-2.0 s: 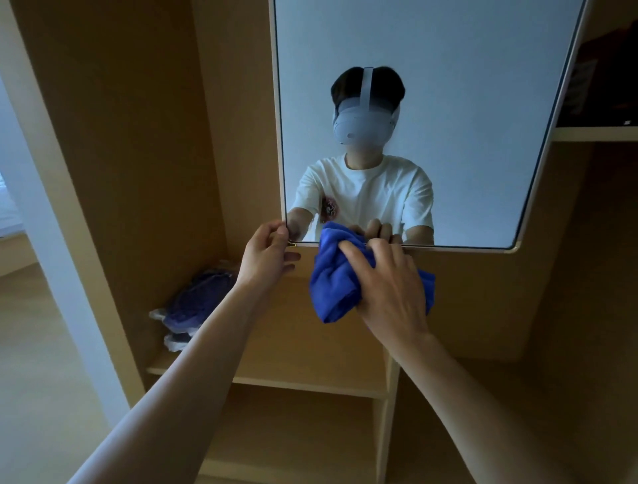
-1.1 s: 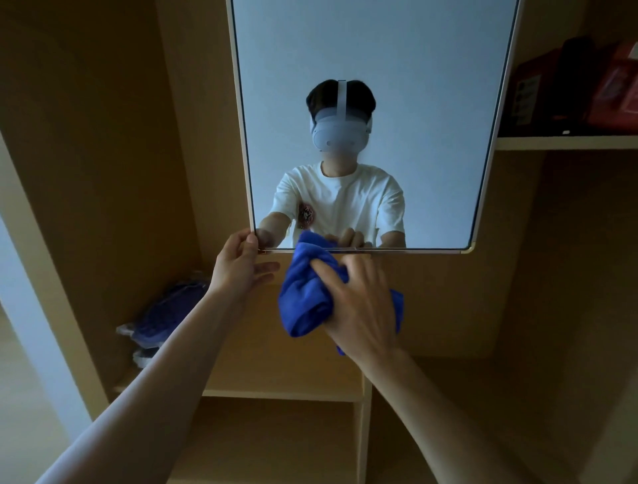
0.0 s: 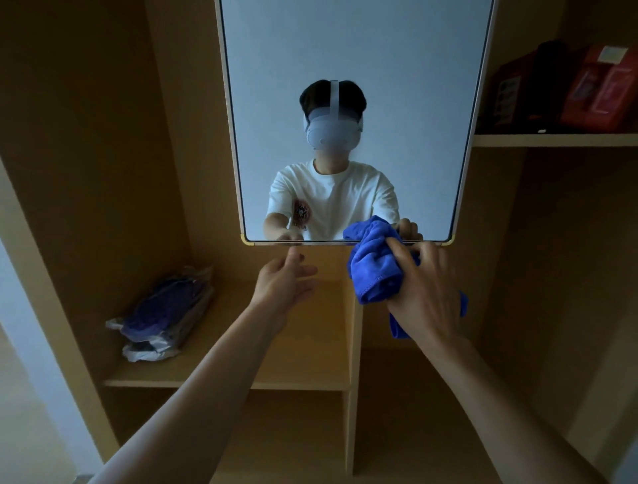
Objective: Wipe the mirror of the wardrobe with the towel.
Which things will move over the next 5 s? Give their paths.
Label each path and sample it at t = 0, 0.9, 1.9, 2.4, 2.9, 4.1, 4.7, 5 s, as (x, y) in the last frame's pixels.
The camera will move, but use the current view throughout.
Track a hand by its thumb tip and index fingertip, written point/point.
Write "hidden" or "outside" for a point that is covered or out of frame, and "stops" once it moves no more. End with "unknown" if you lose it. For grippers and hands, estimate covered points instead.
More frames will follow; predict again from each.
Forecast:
blue towel: (383, 267) (437, 268) (445, 270) (459, 282) (464, 273) (484, 183) (514, 73) (500, 153)
left hand: (295, 248)/(305, 258) (328, 238)/(338, 245) (337, 237)/(348, 250) (403, 247)/(409, 255) (423, 237)/(426, 246) (445, 186)/(457, 191) (474, 71)/(476, 102) (492, 143)/(478, 162)
right hand: (385, 276)/(392, 239) (443, 279)/(457, 245) (459, 275)/(462, 242) (464, 293)/(466, 293) (455, 271)/(455, 264) (469, 184)/(465, 182) (494, 84)/(501, 63) (489, 171)/(490, 157)

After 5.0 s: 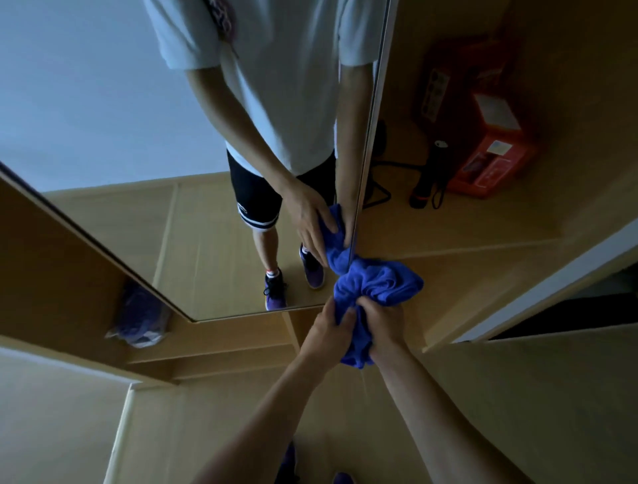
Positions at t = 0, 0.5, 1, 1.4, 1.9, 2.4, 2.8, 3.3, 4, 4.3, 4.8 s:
blue towel: (365, 294) (374, 226) (377, 233) (395, 173) (401, 137) (379, 215) (442, 25) (402, 142) outside outside outside
left hand: (353, 306)/(350, 296) (355, 241)/(350, 230) (356, 245)/(341, 221) (366, 176)/(369, 182) (366, 157)/(368, 133) (353, 218)/(358, 223) (381, 15)/(394, 41) (362, 148)/(368, 140) outside outside outside
right hand: (356, 305)/(358, 296) (363, 236)/(359, 234) (365, 246)/(368, 231) (378, 192)/(395, 190) (383, 157)/(392, 147) (364, 229)/(364, 222) (397, 62)/(400, 64) (379, 163)/(384, 149) outside (416, 11)/outside outside

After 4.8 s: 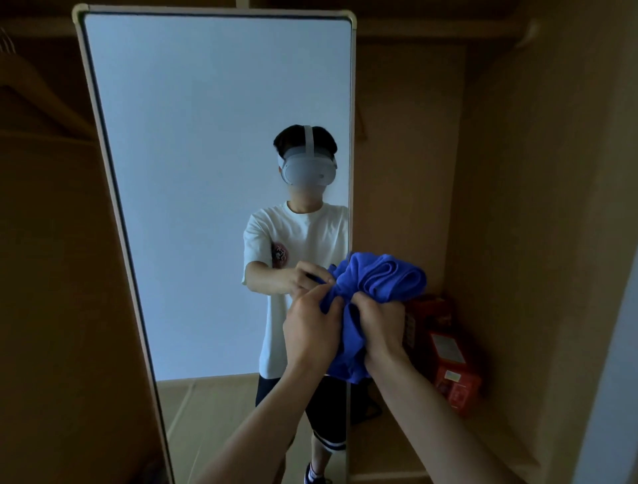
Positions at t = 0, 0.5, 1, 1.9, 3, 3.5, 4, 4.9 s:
blue towel: (361, 294) (364, 209) (360, 262) (357, 198) (366, 94) (366, 40) (318, 21) (210, 25)
left hand: (336, 296)/(342, 290) (334, 210)/(336, 206) (335, 264)/(336, 250) (333, 194)/(332, 195) (340, 89)/(342, 87) (341, 27)/(339, 32) (246, 11)/outside (165, 28)/(171, 30)
right hand: (351, 304)/(357, 304) (354, 220)/(366, 219) (353, 272)/(360, 270) (358, 204)/(364, 202) (360, 93)/(368, 92) (363, 39)/(378, 26) (320, 1)/outside (205, 11)/outside

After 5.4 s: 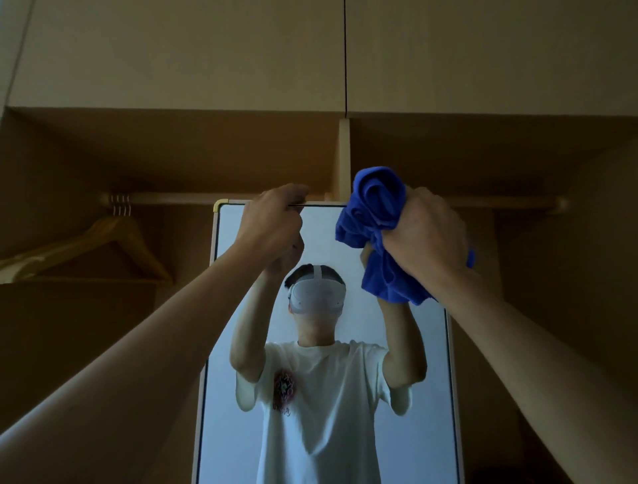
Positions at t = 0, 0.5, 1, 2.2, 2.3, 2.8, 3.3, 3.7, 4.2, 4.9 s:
blue towel: (383, 232) (345, 247) (413, 247) (285, 238) (256, 236) (268, 220) (237, 370) (245, 221) (233, 336) (226, 432)
left hand: (284, 214)/(305, 188) (300, 180)/(301, 213) (303, 196)/(313, 194) (211, 237)/(220, 226) (209, 240)/(230, 236) (179, 252)/(220, 268) (162, 249)/(216, 269) (166, 252)/(212, 268) (172, 253)/(216, 273) (189, 284)/(218, 285)
right hand: (382, 220)/(392, 210) (344, 238)/(348, 230) (419, 237)/(428, 241) (286, 234)/(293, 213) (259, 234)/(263, 216) (271, 211)/(273, 210) (228, 362)/(222, 342) (246, 205)/(247, 193) (231, 326)/(220, 310) (230, 436)/(220, 414)

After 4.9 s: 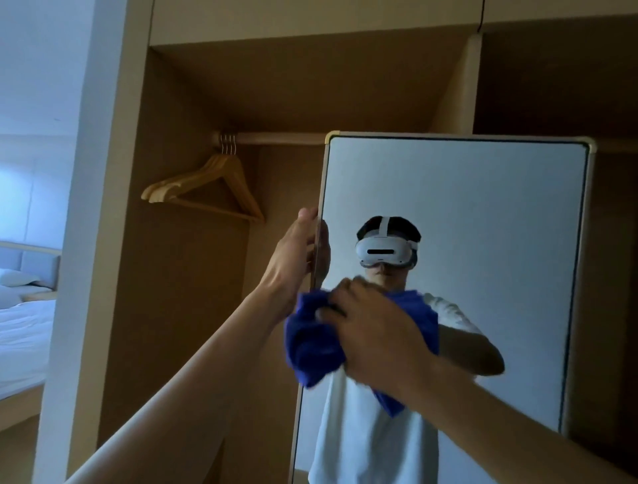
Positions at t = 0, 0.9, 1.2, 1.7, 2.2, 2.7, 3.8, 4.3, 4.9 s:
blue towel: (334, 341) (433, 304) (418, 409) (506, 294) outside (388, 324) (326, 421) outside outside
left hand: (305, 211)/(327, 215) (333, 226)/(313, 204) (338, 247)/(312, 229) (346, 287)/(311, 258) (337, 338)/(303, 306) (303, 347)/(326, 351) (276, 377)/(308, 387) (301, 419)/(300, 392) outside
right hand: (337, 346)/(329, 326) (443, 306)/(427, 279) (430, 404)/(406, 381) (507, 293)/(491, 264) outside/(406, 472) (399, 327)/(390, 304) (340, 430)/(331, 391) outside outside

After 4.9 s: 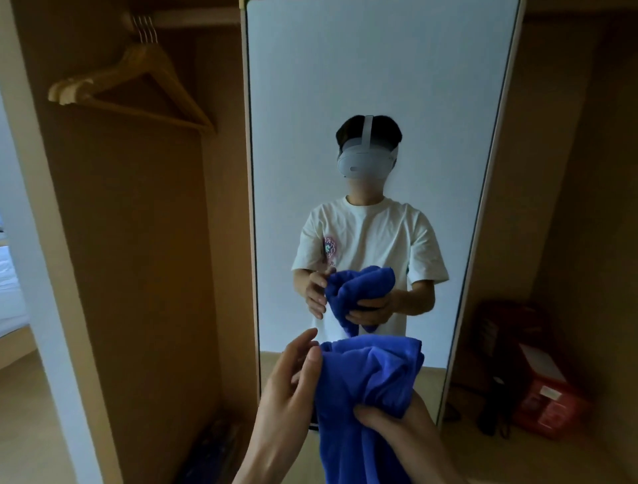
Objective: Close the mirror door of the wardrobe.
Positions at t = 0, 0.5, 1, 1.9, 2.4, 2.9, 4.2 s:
blue towel: (365, 399) (396, 465) outside outside outside outside outside
framed mirror door: (367, 220) (367, 220) (367, 220) (355, 243) (374, 245) (366, 257) (344, 238)
left hand: (319, 353)/(323, 329) (380, 412)/(342, 375) (403, 465)/(382, 436) (371, 416)/(358, 403) (427, 472)/(402, 412) outside/(353, 439) (320, 411)/(318, 380)
right hand: (356, 416)/(355, 388) (406, 448)/(395, 409) (455, 451)/(442, 418) (435, 374)/(442, 360) (428, 408)/(436, 404) (375, 437)/(386, 439) (328, 387)/(338, 397)

